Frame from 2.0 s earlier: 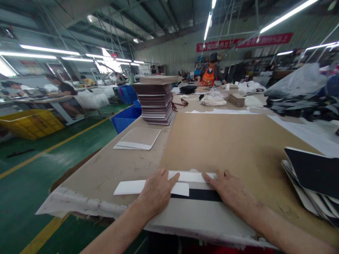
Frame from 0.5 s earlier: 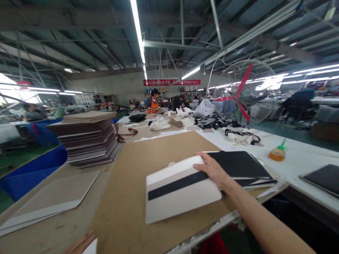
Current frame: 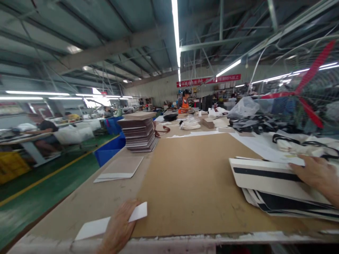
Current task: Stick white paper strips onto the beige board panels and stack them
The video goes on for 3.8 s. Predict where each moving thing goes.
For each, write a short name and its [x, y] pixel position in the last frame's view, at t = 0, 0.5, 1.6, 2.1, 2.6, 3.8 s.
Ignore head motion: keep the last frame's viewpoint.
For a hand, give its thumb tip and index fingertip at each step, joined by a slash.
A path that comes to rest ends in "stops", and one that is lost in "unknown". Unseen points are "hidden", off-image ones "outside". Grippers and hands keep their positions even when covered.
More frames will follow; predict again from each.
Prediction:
beige board panel with black stripe: [233, 179] [259, 171] [259, 171] [259, 171] hidden hidden
white paper strip: [110, 223] [185, 203] [304, 116] hidden hidden [286, 141]
left hand: [136, 214]/[141, 203] [200, 212]/[203, 213] [313, 111]/[317, 129] [314, 124]/[308, 137] [286, 137]/[283, 135] [283, 135]/[279, 135]

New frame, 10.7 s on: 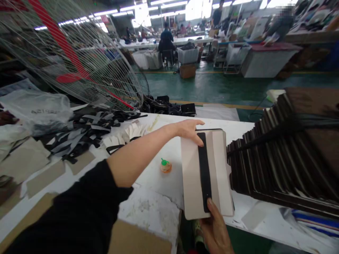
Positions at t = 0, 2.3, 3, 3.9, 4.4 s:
stack of black and beige panels: [207, 173] [198, 168] [198, 170] [196, 169] [200, 169]
right hand: [209, 200]/[204, 193] [207, 177]/[204, 173] [210, 184]/[214, 175] [211, 191]/[217, 179] [214, 188]/[218, 179]

